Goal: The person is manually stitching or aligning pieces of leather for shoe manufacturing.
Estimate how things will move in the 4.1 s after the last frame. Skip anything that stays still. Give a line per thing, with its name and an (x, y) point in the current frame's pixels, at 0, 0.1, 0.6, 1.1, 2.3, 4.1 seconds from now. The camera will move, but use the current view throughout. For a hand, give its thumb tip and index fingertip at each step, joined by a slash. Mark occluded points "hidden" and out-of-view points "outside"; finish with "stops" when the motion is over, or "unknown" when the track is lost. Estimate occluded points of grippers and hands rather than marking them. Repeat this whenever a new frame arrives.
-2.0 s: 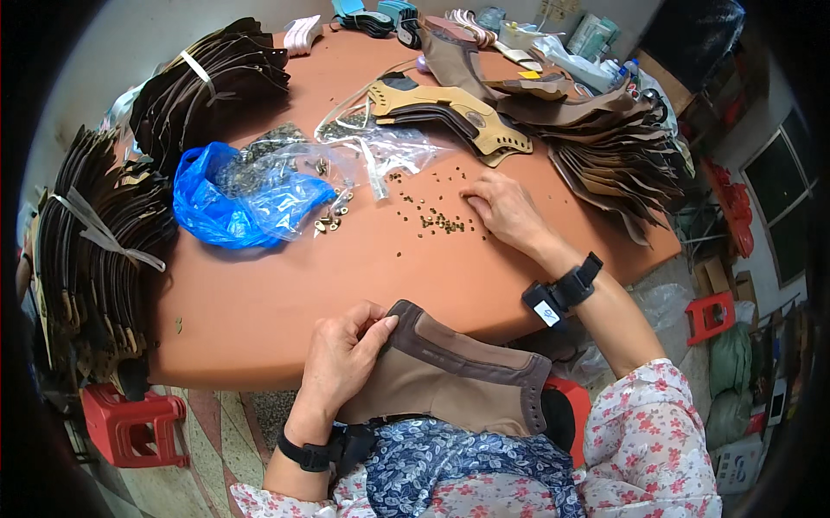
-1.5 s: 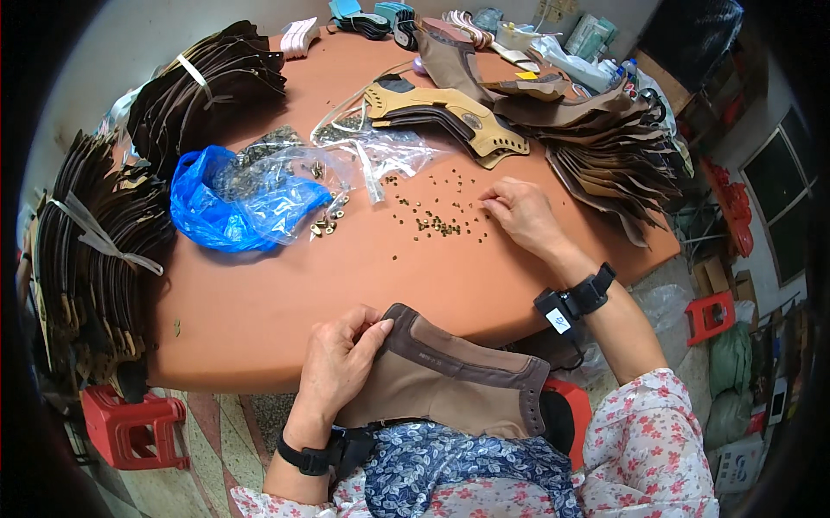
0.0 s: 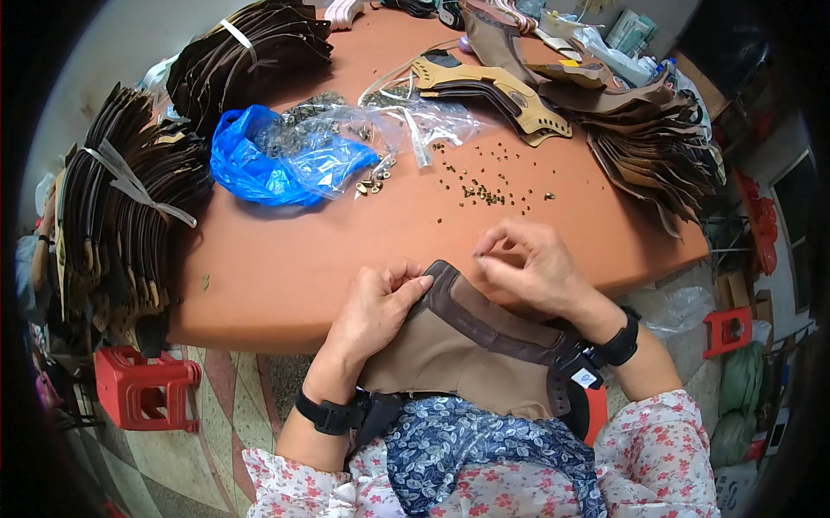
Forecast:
small brass rivet: (476, 254) (458, 273) (443, 279) hidden hidden hidden
right hand: (490, 260)/(488, 253) (470, 279)/(468, 268) (456, 282)/(454, 276) (457, 278)/(448, 274) (447, 282)/(448, 276) (450, 273)/(449, 266)

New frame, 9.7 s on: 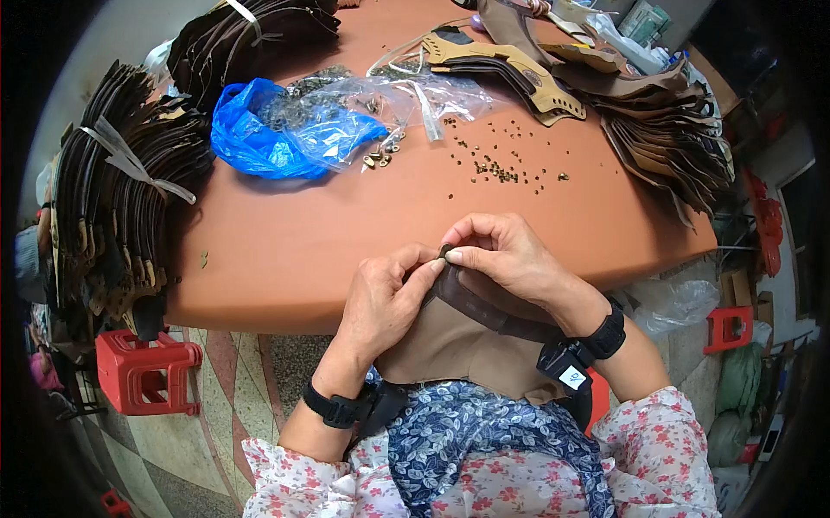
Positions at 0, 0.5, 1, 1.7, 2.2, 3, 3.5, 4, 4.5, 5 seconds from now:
left hand: (436, 263)/(440, 261) (440, 262)/(448, 260) (441, 259)/(446, 256) (439, 263)/(445, 255) (437, 261)/(444, 260) (436, 255)/(440, 256) (435, 253)/(439, 256) (440, 258)/(443, 256) (439, 261)/(443, 261) (437, 280)/(442, 261)
right hand: (452, 252)/(445, 249) (465, 261)/(470, 256) (465, 262)/(472, 260) (455, 260)/(455, 255) (449, 258)/(451, 250) (468, 260)/(473, 254) (503, 227)/(510, 225) (463, 280)/(469, 276) (456, 279)/(467, 277) (459, 272)/(463, 261)

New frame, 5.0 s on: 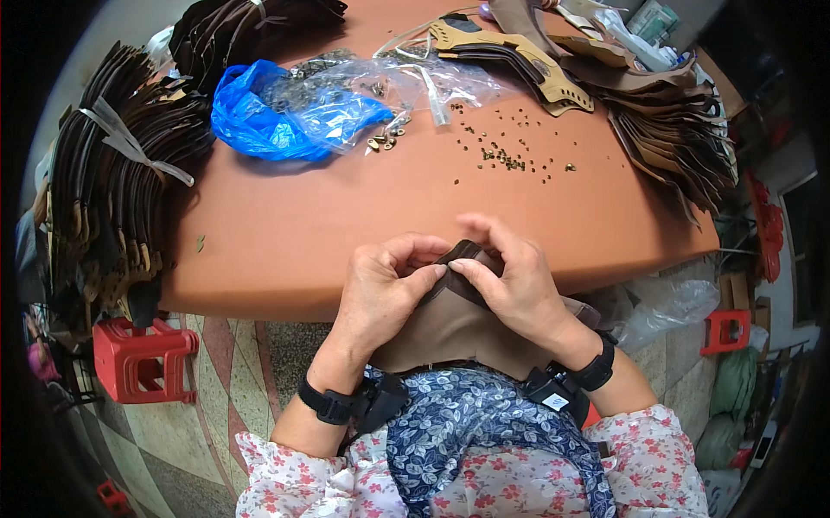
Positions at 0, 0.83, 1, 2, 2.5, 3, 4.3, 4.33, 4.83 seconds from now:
tan and brown leather shoe upper: (464, 324) (468, 322) (469, 321) (460, 358) (477, 348) (488, 339) (463, 285) stops
small brass rivet: hidden hidden hidden hidden hidden (543, 197) (539, 200) (539, 200) (494, 222)
left hand: (441, 267)/(446, 248) (445, 268)/(448, 251) (448, 268)/(449, 252) (450, 304)/(453, 281) (438, 300)/(437, 269) (448, 279)/(444, 242) (397, 267)/(398, 250) (399, 266)/(399, 250) (403, 270)/(405, 249)
right hand: (463, 259)/(467, 248) (465, 263)/(466, 259) (467, 264)/(464, 259) (480, 313)/(490, 309) (540, 222)/(547, 220) (549, 205)/(551, 196) (560, 209)/(555, 201) (557, 206)/(553, 199) (548, 201)/(552, 201)

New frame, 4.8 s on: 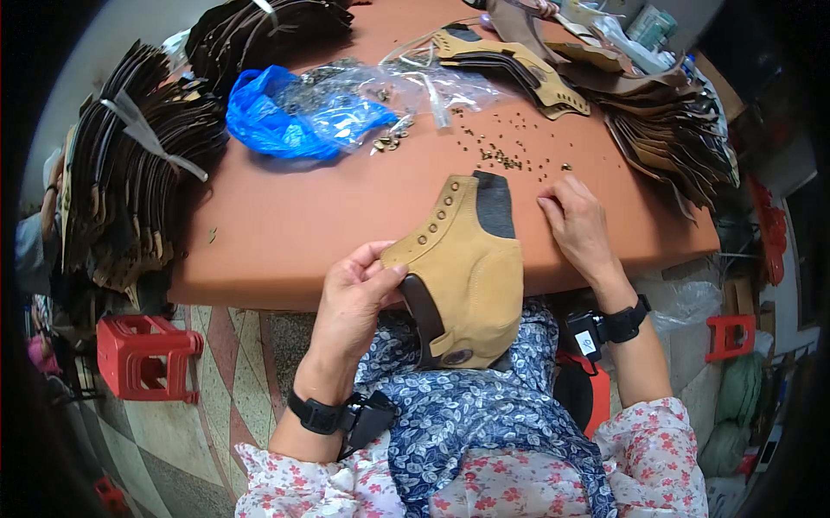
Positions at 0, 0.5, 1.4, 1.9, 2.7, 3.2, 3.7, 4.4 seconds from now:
tan and brown leather shoe upper: (463, 275) (458, 289) (457, 293) (457, 295) (469, 277) stops
small brass rivet: (490, 216) (429, 243) (420, 249) hidden hidden (540, 201) (535, 200) (527, 199)
right hand: (544, 199)/(548, 199) (442, 246)/(446, 239) (432, 253)/(431, 242) (432, 251)/(432, 242) (543, 197)/(544, 198) (550, 208)/(550, 203) (536, 203)/(536, 201) (535, 201)/(535, 197)

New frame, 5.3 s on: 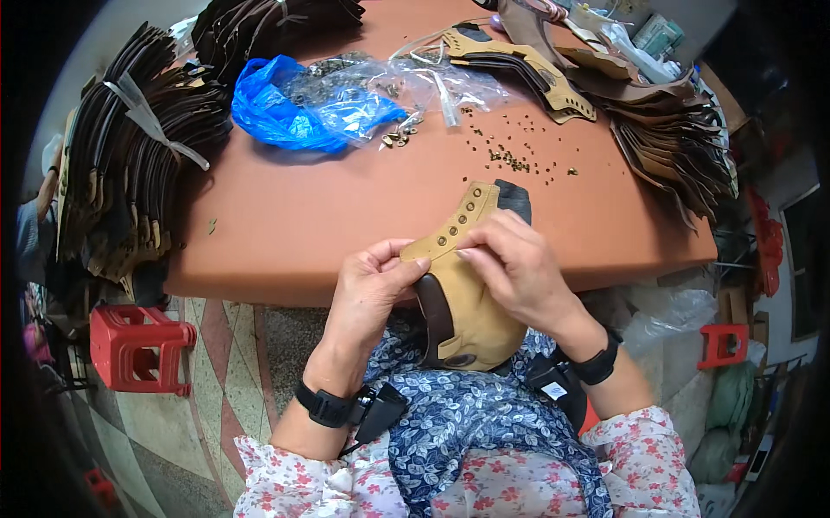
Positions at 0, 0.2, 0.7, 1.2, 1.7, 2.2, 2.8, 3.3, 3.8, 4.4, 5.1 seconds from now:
tan and brown leather shoe upper: (471, 287) (467, 295) (469, 298) (470, 299) (468, 298) (468, 309) (475, 307) (474, 304) (475, 304) (477, 306) (476, 298)
small brass rivet: (456, 250) hidden hidden hidden hidden hidden hidden (431, 256) (433, 254) (436, 253) hidden
right hand: (476, 249)/(481, 247) (447, 257)/(456, 250) (445, 257)/(454, 249) (443, 252)/(454, 247) (451, 254)/(457, 251) (437, 261)/(445, 259) (439, 257)/(453, 253) (446, 255)/(448, 250) (445, 253)/(450, 253) (450, 255)/(452, 250) (464, 249)/(468, 248)

